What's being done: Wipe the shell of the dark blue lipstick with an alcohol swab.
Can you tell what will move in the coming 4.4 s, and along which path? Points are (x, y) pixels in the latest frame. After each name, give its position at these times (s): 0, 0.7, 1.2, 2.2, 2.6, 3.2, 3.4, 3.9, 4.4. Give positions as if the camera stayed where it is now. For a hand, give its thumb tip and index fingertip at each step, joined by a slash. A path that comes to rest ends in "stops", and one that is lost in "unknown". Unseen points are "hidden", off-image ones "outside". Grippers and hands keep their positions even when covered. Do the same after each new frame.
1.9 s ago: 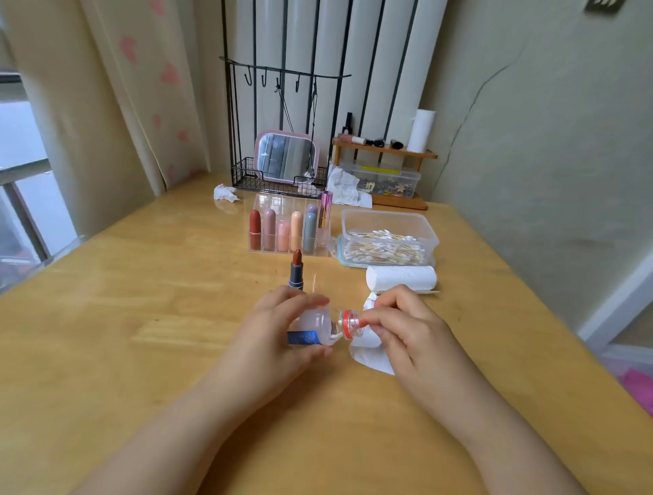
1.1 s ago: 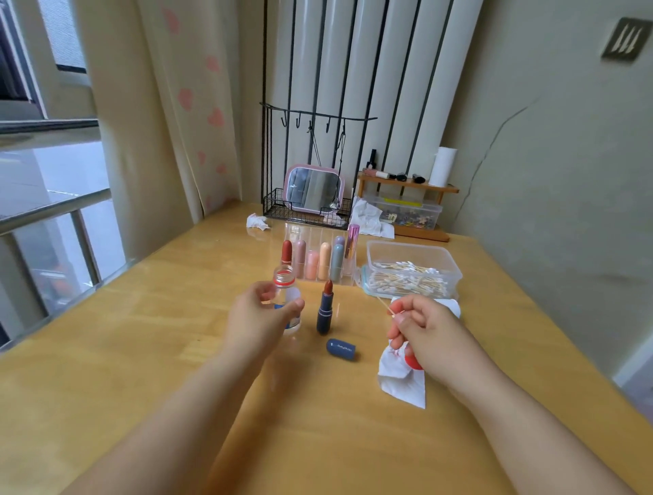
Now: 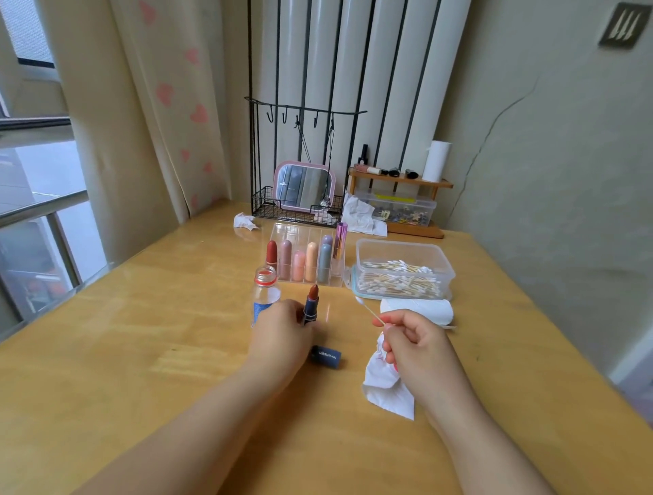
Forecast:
dark blue lipstick: (310, 310) (342, 311) (349, 315) (356, 315) (360, 315) (368, 321) (354, 304) stops
cotton swab: (377, 317) (389, 304) (395, 305) (406, 302) (411, 302) (414, 304) (413, 298) (404, 302) (404, 303)
left hand: (312, 318)/(309, 321) (349, 329)/(353, 321) (357, 334)/(359, 324) (363, 337)/(367, 326) (364, 339)/(370, 328) (367, 344)/(379, 337) (350, 322)/(374, 321) (351, 325)/(355, 320) (352, 328)/(357, 323)
right hand: (385, 328)/(370, 324) (391, 307)/(377, 304) (396, 306)/(382, 301) (408, 305)/(394, 302) (415, 304)/(399, 302) (407, 301)/(399, 302) (410, 299)/(401, 300) (400, 305)/(387, 301) (402, 306)/(389, 304)

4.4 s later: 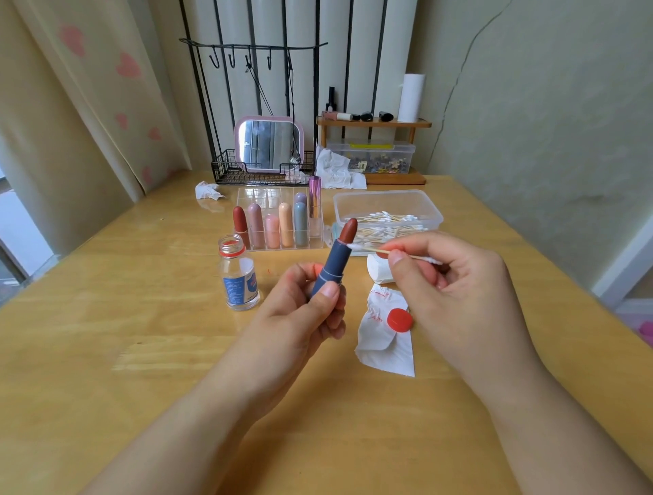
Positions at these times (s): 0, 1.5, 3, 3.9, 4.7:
dark blue lipstick: (334, 267) (345, 275) (342, 270) (347, 276) (342, 268)
left hand: (337, 290)/(341, 283) (337, 279)/(369, 291) (339, 286)/(347, 286) (335, 278)/(374, 297) (345, 292)/(350, 291)
right hand: (392, 256)/(377, 256) (398, 248)/(390, 250) (402, 249)/(388, 252) stops

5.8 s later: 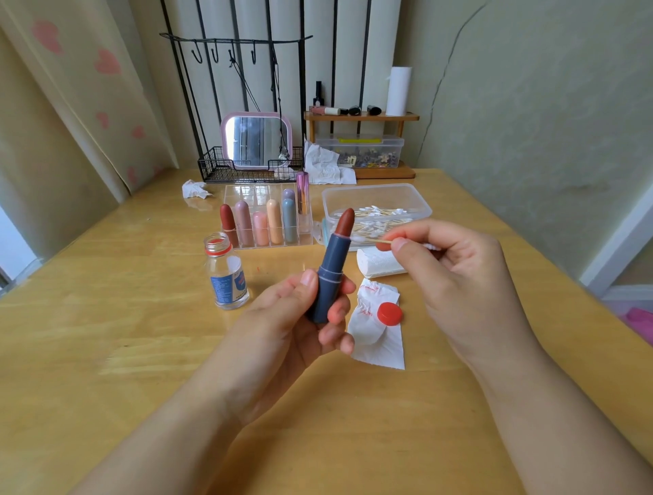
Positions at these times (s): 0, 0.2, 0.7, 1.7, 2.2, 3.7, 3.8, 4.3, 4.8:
dark blue lipstick: (333, 267) (335, 269) (326, 263) (326, 268) (333, 265) (329, 261) (329, 261) (318, 260) (319, 264)
cotton swab: (393, 242) (393, 244) (393, 240) (381, 246) (391, 241) (372, 258) (379, 247) (367, 261) (361, 267)
left hand: (327, 271)/(361, 291) (329, 277)/(363, 296) (329, 283)/(342, 286) (335, 293)/(327, 280) (335, 289)/(345, 285) (334, 285)/(325, 284) (334, 285)/(325, 284) (337, 275)/(311, 276) (335, 284)/(311, 283)
right hand: (389, 241)/(375, 253) (384, 243)/(378, 254) (387, 238)/(380, 248) (378, 249)/(366, 257) (385, 239)/(378, 248) (362, 257)/(355, 273) (373, 245)/(363, 259) (358, 258)/(351, 271) (352, 262)/(349, 280)

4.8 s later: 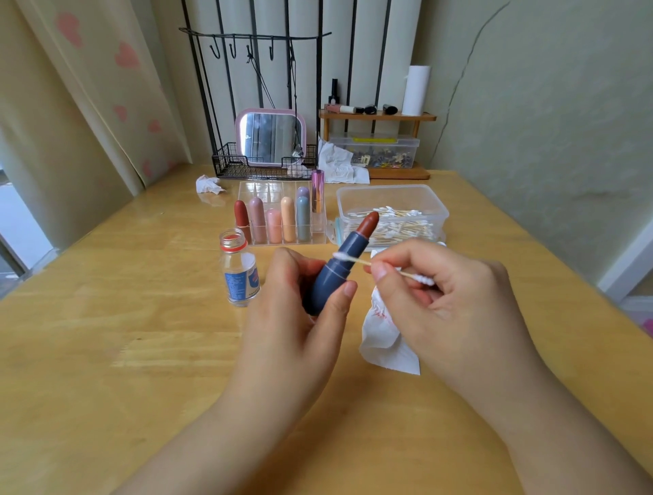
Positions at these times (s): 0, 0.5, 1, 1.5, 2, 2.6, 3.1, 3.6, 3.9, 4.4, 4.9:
dark blue lipstick: (340, 264) (340, 266) (340, 262) (339, 263) (340, 253) (351, 255) stops
cotton swab: (384, 268) (396, 264) (375, 280) (390, 266) (387, 267) (396, 257) (411, 245) (409, 257) stops
left hand: (356, 285)/(332, 283) (351, 284)/(329, 273) (340, 280)/(321, 271) (340, 282)/(319, 270) (338, 269)/(347, 269) (351, 280)/(355, 284) (349, 274)/(373, 288) (342, 268)/(378, 282) (364, 277)/(372, 283) (344, 272)/(377, 285) (344, 270)/(386, 291)
right hand: (375, 263)/(371, 282) (386, 256)/(383, 279) (373, 274)/(377, 297) (381, 262)/(381, 285) (386, 259)/(379, 279) (386, 254)/(382, 269) (409, 242)/(395, 259) (404, 252)/(396, 272) (403, 247)/(394, 267) (407, 243)/(395, 264) (410, 249)/(398, 269)

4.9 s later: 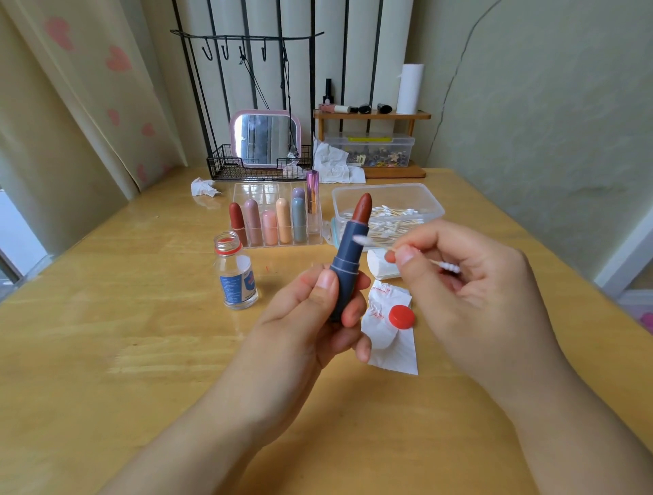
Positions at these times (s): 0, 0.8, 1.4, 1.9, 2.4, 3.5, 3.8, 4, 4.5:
cotton swab: (406, 254) (404, 260) (411, 253) (403, 271) (411, 252) (387, 275) (399, 269) (398, 260) (394, 267)
left hand: (338, 271)/(380, 292) (347, 280)/(385, 295) (361, 293)/(365, 290) (359, 280)/(390, 293) (350, 269)/(389, 285) (368, 291)/(355, 283) (352, 284)/(360, 284) (344, 279)/(357, 279) (345, 281)/(359, 278)
right hand: (403, 249)/(392, 270) (398, 255)/(393, 277) (402, 250)/(400, 272) (396, 262)/(399, 288) (410, 250)/(398, 271) (378, 273)/(385, 295) (396, 270)/(390, 283) (389, 266)/(388, 278) (385, 271)/(382, 276)

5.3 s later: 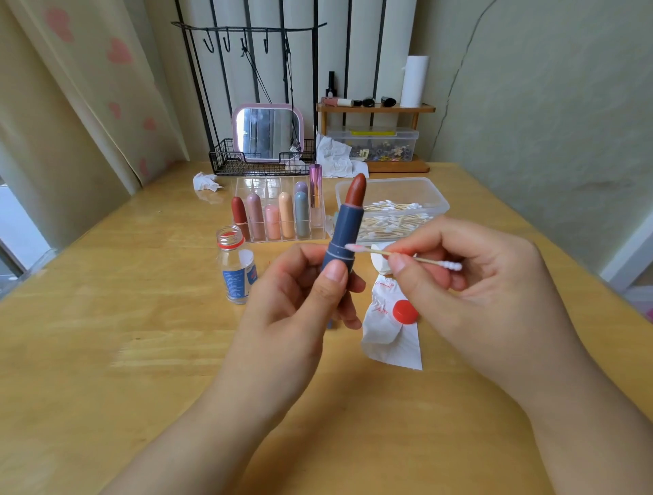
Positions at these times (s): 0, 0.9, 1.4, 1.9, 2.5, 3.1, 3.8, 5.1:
dark blue lipstick: (344, 240) (356, 246) (350, 240) (348, 243) (356, 244) (352, 245) (346, 242) (351, 239)
left hand: (346, 271)/(359, 266) (353, 280)/(366, 282) (341, 265)/(383, 276) (358, 279)/(361, 274) (359, 273)/(381, 270) (341, 263)/(387, 280) (334, 257)/(382, 278) (358, 278)/(377, 270)
right hand: (393, 261)/(389, 269) (388, 261)/(388, 264) (394, 259)/(390, 270) (384, 263)/(379, 265) (396, 258)/(393, 267) (389, 260)/(385, 270) (397, 254)/(392, 261) (392, 258)/(392, 292)

